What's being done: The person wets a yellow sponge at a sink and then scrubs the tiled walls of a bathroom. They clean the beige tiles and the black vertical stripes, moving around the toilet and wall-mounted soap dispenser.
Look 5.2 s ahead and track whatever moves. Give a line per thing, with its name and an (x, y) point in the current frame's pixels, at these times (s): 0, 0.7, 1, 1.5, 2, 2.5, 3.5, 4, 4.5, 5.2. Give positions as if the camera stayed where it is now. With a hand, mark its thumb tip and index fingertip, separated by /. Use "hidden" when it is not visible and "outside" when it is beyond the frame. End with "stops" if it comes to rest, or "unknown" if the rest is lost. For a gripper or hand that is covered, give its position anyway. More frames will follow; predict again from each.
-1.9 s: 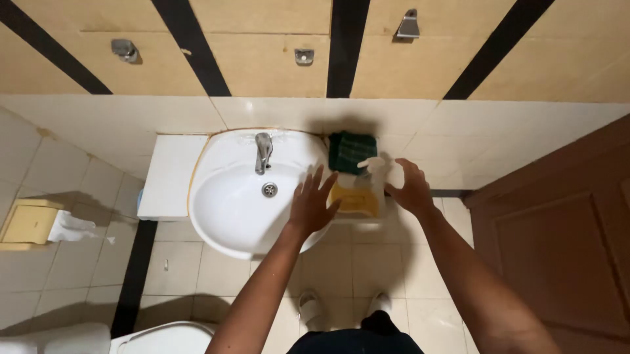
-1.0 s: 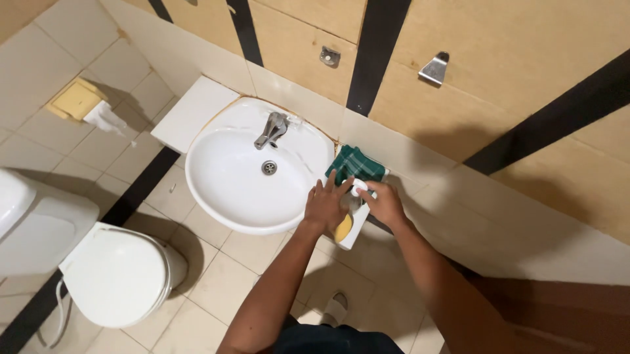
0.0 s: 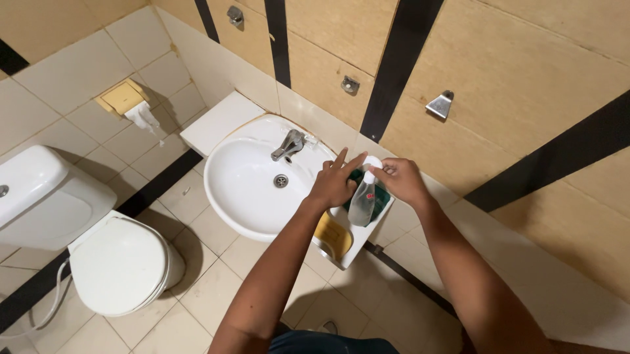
clear spray bottle with white trigger: (363, 199) (355, 192) (344, 198) (305, 208) (275, 209) (240, 187) (191, 183) (187, 188) (191, 195) (189, 198)
left hand: (350, 185)/(366, 153) (348, 186)/(353, 160) (335, 186)/(344, 171) (299, 198)/(307, 187) (272, 203)/(284, 191) (244, 192)/(224, 166) (188, 183)/(188, 181) (184, 189)/(184, 186) (179, 191)/(180, 189) (175, 192)/(177, 192)
right hand: (371, 170)/(379, 174) (357, 178)/(359, 171) (345, 185)/(347, 179) (310, 207)/(311, 183) (278, 212)/(273, 172) (255, 195)/(246, 164) (201, 189)/(190, 150) (189, 198)/(188, 156) (187, 204)/(189, 156) (181, 208)/(190, 161)

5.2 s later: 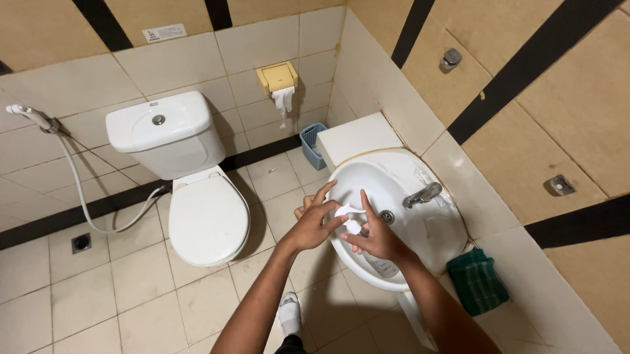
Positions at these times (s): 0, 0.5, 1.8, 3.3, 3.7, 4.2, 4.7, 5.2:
clear spray bottle with white trigger: (365, 239) (353, 225) (361, 176) (381, 151) (373, 157) (358, 160) (351, 166) (370, 177)
left hand: (346, 221)/(342, 218) (340, 210)/(334, 208) (349, 169)/(349, 153) (372, 142)/(368, 132) (361, 150)/(357, 140) (344, 149)/(339, 140) (336, 157)/(332, 149) (362, 157)/(363, 145)
right hand: (345, 238)/(364, 192) (341, 226)/(352, 189) (355, 179)/(364, 157) (374, 150)/(380, 138) (367, 155)/(371, 147) (348, 155)/(352, 141) (342, 164)/(347, 156) (360, 159)/(372, 156)

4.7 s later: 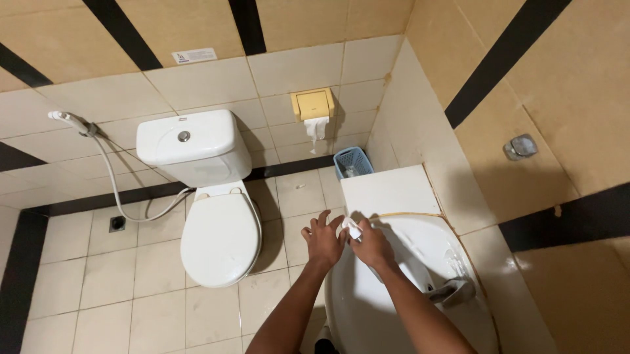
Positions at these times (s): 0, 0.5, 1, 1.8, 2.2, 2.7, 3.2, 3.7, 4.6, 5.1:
clear spray bottle with white trigger: (361, 244) (380, 263) (403, 277) (387, 268) (372, 263) (368, 261) (368, 250) (399, 252) (417, 244) (393, 246)
left hand: (344, 233)/(343, 219) (374, 240)/(380, 223) (404, 254)/(412, 238) (376, 245)/(379, 230) (356, 248)/(359, 237) (352, 252)/(353, 227) (354, 248)/(351, 221) (392, 240)/(395, 210) (409, 233)/(415, 207) (384, 233)/(386, 207)
right hand: (350, 239)/(359, 229) (372, 239)/(391, 235) (401, 250)/(417, 253) (377, 253)/(384, 241) (363, 257)/(373, 252) (352, 248)/(364, 231) (357, 243)/(364, 229) (390, 236)/(407, 220) (409, 230)/(425, 216) (383, 230)/(392, 216)

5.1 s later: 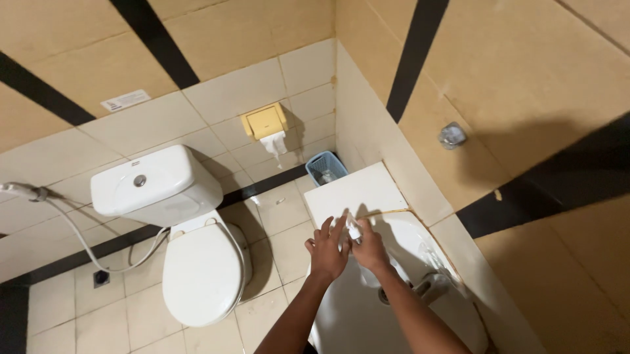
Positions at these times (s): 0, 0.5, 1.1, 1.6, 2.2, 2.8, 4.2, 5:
clear spray bottle with white trigger: (361, 253) (342, 266) (330, 305) outside outside outside outside outside
left hand: (347, 244)/(344, 217) (321, 264)/(316, 236) (305, 313)/(299, 284) outside outside outside outside outside
right hand: (348, 239)/(356, 223) (324, 256)/(329, 237) (310, 304)/(319, 286) outside/(328, 349) outside outside outside outside

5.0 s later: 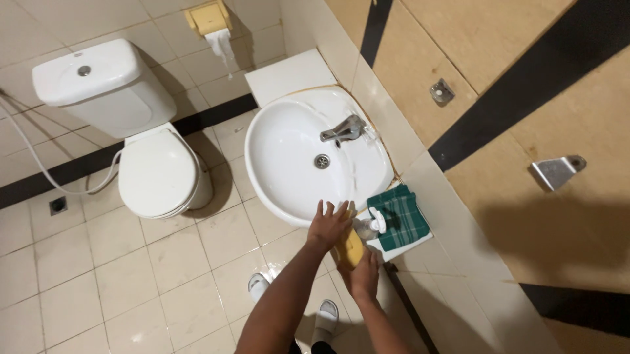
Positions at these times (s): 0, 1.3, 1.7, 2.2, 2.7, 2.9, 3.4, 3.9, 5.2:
yellow sponge: (349, 245) outside outside outside outside outside outside outside outside
left hand: (338, 231)/(349, 217) outside outside outside outside outside outside outside outside
right hand: (339, 265)/(363, 246) outside outside outside outside outside outside outside outside

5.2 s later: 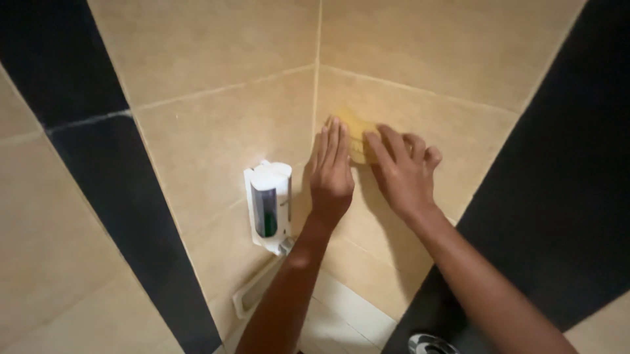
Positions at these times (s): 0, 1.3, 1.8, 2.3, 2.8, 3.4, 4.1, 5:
yellow sponge: (357, 140) (338, 176) (361, 96) (373, 123) (372, 187) (412, 99) (393, 170) (404, 142)
left hand: (344, 153)/(342, 123) (340, 203)/(324, 172) (360, 122)/(346, 85) (366, 148)/(365, 107) (366, 213)/(366, 180) (394, 116)/(407, 74) (382, 195)/(385, 156) (378, 164)/(396, 126)
right hand: (377, 162)/(370, 136) (359, 201)/(346, 176) (387, 125)/(378, 92) (392, 158)/(384, 119) (388, 214)/(380, 190) (433, 137)/(426, 93) (411, 206)/(407, 169) (432, 172)/(421, 142)

